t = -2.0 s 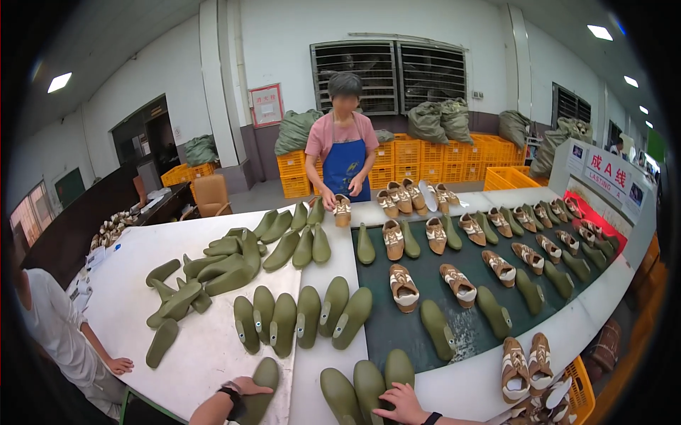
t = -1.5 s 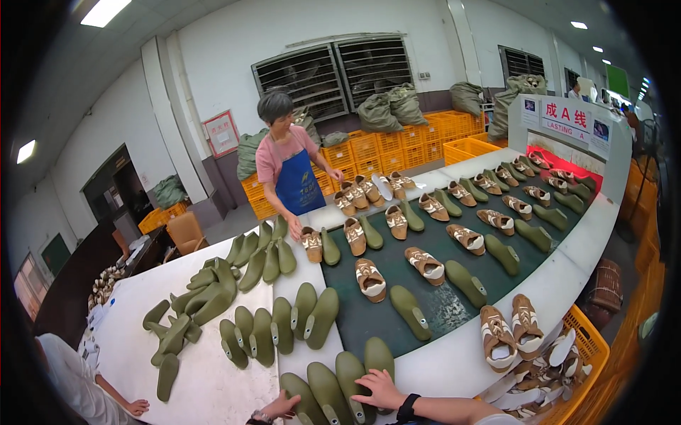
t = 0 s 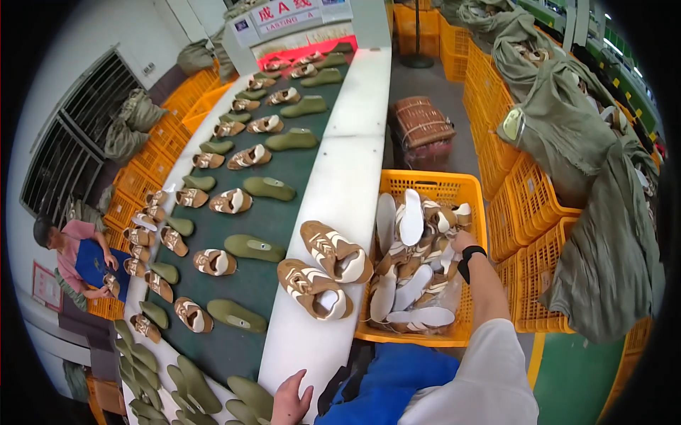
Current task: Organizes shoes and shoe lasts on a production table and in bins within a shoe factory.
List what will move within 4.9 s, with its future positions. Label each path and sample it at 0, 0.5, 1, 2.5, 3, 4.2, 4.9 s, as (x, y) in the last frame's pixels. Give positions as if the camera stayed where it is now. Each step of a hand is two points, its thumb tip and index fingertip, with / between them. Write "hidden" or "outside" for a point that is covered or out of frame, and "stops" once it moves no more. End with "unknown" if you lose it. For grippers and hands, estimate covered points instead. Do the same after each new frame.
brown and white sneaker: (411, 217) (417, 219) (338, 336) (314, 340) stops
brown and white sneaker: (421, 317) (421, 317) hidden (427, 324) (440, 265) (293, 325) (297, 326)
left hand: (312, 389)/(303, 372) (324, 374)/(319, 357) (322, 354)/(320, 333) (317, 377)/(315, 374) (311, 372)/(309, 364) (293, 354)/(280, 341) (288, 363)/(280, 352)
right hand: (447, 244)/(452, 244) (421, 242)/(419, 239) (390, 303)/(376, 306) (411, 337)/(409, 318) (456, 262)/(456, 256) (398, 275)/(395, 265) (425, 257)/(428, 245)

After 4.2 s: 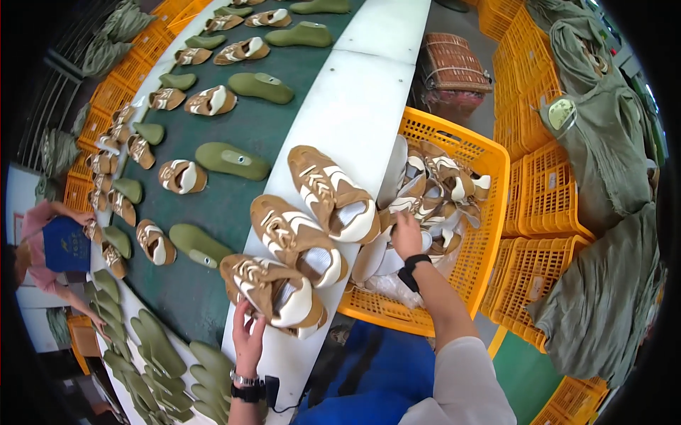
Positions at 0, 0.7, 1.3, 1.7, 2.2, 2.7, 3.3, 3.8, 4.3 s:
brown and white sneaker: hidden hidden (417, 209) (435, 232) (366, 305) (253, 324) (223, 359) (222, 344) (226, 336)
brown and white sneaker: hidden hidden hidden hidden hidden (364, 264) (433, 213) (306, 228) (306, 228)
left hand: (264, 319)/(249, 299) (257, 331)/(248, 314) (323, 376)/(326, 356) (351, 339)/(357, 323) (347, 361)/(339, 319) (278, 368)/(251, 334) (245, 384)/(215, 350) (234, 377)/(215, 353) (233, 376)/(223, 358)
right hand: (397, 230)/(396, 216) (437, 222)/(444, 208) (398, 229)/(402, 199) (417, 260)/(426, 226) (423, 209)/(416, 213) (369, 243)/(376, 241) (437, 284)/(442, 260) (418, 202)/(413, 198) (408, 265)/(421, 260)

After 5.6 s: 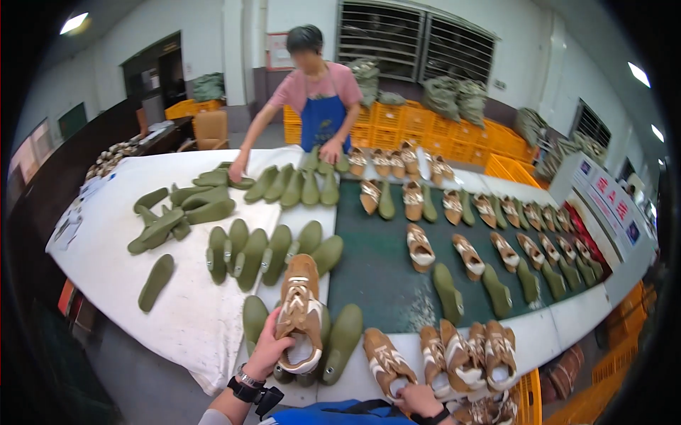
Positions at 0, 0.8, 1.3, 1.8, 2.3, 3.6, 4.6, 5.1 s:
green shoe last: (343, 342) (343, 342) (344, 339) (365, 280) (401, 272) (417, 279) stops
brown and white sneaker: (300, 312) (276, 210) stops
brown and white sneaker: (388, 364) (387, 362) (388, 349) (388, 349) (388, 349) (367, 354) (415, 380) (375, 332)
left hand: (296, 340)/(283, 306) (300, 338)/(299, 320) (295, 361)/(292, 342) (286, 363)/(285, 347) (288, 360)/(288, 344) (392, 343)/(389, 340) (421, 360)/(422, 340) (381, 322)/(379, 308)
right hand: (396, 401)/(400, 394) (385, 378)/(385, 370) (319, 364)/(328, 350) (363, 300)/(359, 300) (400, 296)/(395, 292) (393, 355)/(398, 338) (443, 368)/(445, 363) (396, 360)/(401, 340)

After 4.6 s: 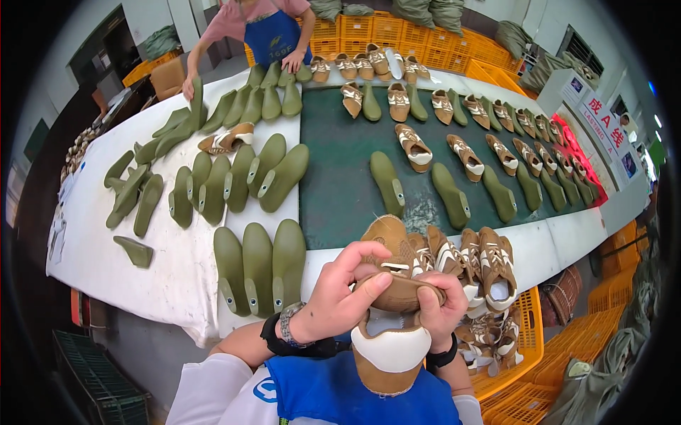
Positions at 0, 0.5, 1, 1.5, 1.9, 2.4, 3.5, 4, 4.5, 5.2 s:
green shoe last: (231, 270) (231, 270) (231, 270) (234, 268) (255, 264) (275, 266) stops
green shoe last: (257, 268) (257, 268) (257, 263) (260, 269) (282, 265) (303, 261) stops
green shoe last: (288, 263) (288, 263) (288, 263) (288, 263) (302, 260) (315, 260) (320, 262) (322, 263) (332, 265) (343, 272)
green shoe last: (134, 251) (134, 251) (134, 251) (134, 251) (134, 251) (132, 252) (228, 273) (244, 270) (265, 275) (265, 275)
brown and white sneaker: (389, 303) (339, 246) (354, 169) (361, 154) stops
left hand: (385, 279)/(384, 252) (341, 232)/(337, 215) (265, 269)/(256, 250) (239, 275)/(221, 265) (268, 274)/(245, 264) (166, 249)/(150, 255) (230, 314)/(208, 288) (253, 292)/(230, 270) (173, 249)/(164, 239) (161, 216)/(154, 207)
right hand: (417, 288)/(421, 282) (364, 279)/(366, 253) (356, 195)/(358, 186) (312, 241)/(309, 228) (281, 282)/(282, 258) (312, 270)/(313, 262) (308, 269)/(308, 265) (311, 276)/(312, 262) (335, 276)/(345, 258) (341, 285)/(356, 271)

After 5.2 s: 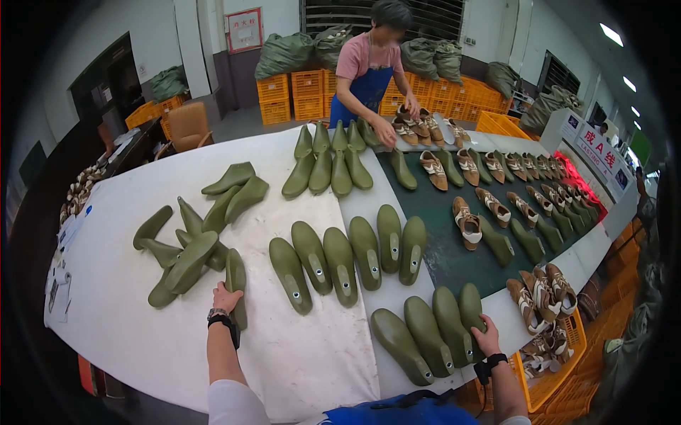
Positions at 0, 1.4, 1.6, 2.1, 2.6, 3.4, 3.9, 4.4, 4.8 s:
green shoe last: (473, 319) (463, 312) (462, 312) (461, 303) (457, 301) (456, 297) (455, 300) stops
green shoe last: (236, 287) (352, 345) (350, 340) stops
green shoe last: (191, 261) (191, 261) (191, 261) (196, 252) (279, 303) stops
green shoe last: (204, 251) (204, 251) (204, 251) (204, 251) (204, 251) (213, 251) (250, 297) stops
green shoe last: (219, 210) (219, 210) (219, 210) (219, 210) (219, 210) (219, 210) (219, 210) (229, 219) (270, 261)
left hand: (241, 295)/(223, 281) (349, 346)/(329, 330) (228, 290)/(216, 273) (197, 278)/(180, 263) (266, 299)/(267, 299) (219, 256)/(223, 258) (222, 249)/(211, 243) (236, 237)/(226, 244) (249, 294)/(256, 293)
right hand: (474, 330)/(482, 315) (463, 326)/(469, 308) (467, 328)/(474, 312) (469, 328)/(477, 313) (466, 323)/(474, 309) (468, 328)/(478, 314) unknown

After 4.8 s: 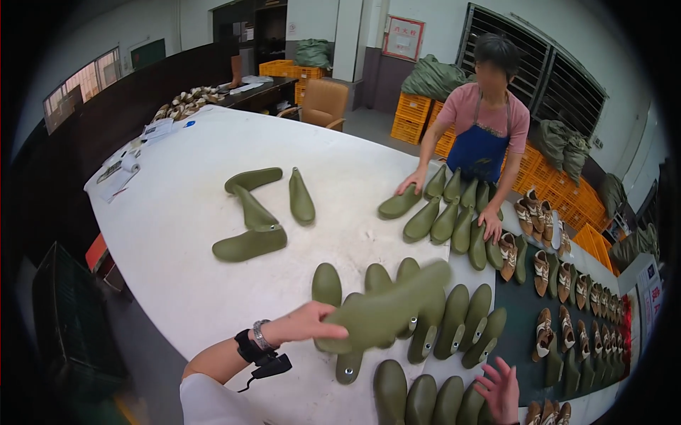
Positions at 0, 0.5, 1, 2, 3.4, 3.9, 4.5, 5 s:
green shoe last: (388, 306) (396, 409) (414, 380) (420, 390) (423, 394) stops
green shoe last: (250, 244) (250, 244) (243, 246) (291, 357) stops
green shoe last: (301, 198) (301, 198) (301, 198) (301, 198) (339, 243) (361, 237) hidden (553, 363)
left hand: (343, 325)/(344, 322) (356, 383)/(372, 364) (265, 235)/(264, 230) (318, 348)/(298, 323) (346, 221)/(332, 205) (322, 203)/(322, 197) outside/(558, 418) outside/(485, 421)
right hand: (509, 370)/(493, 362) outside/(437, 408) (439, 423)/(441, 398) outside/(455, 403) outside outside outside/(548, 419) (531, 362)/(537, 359)

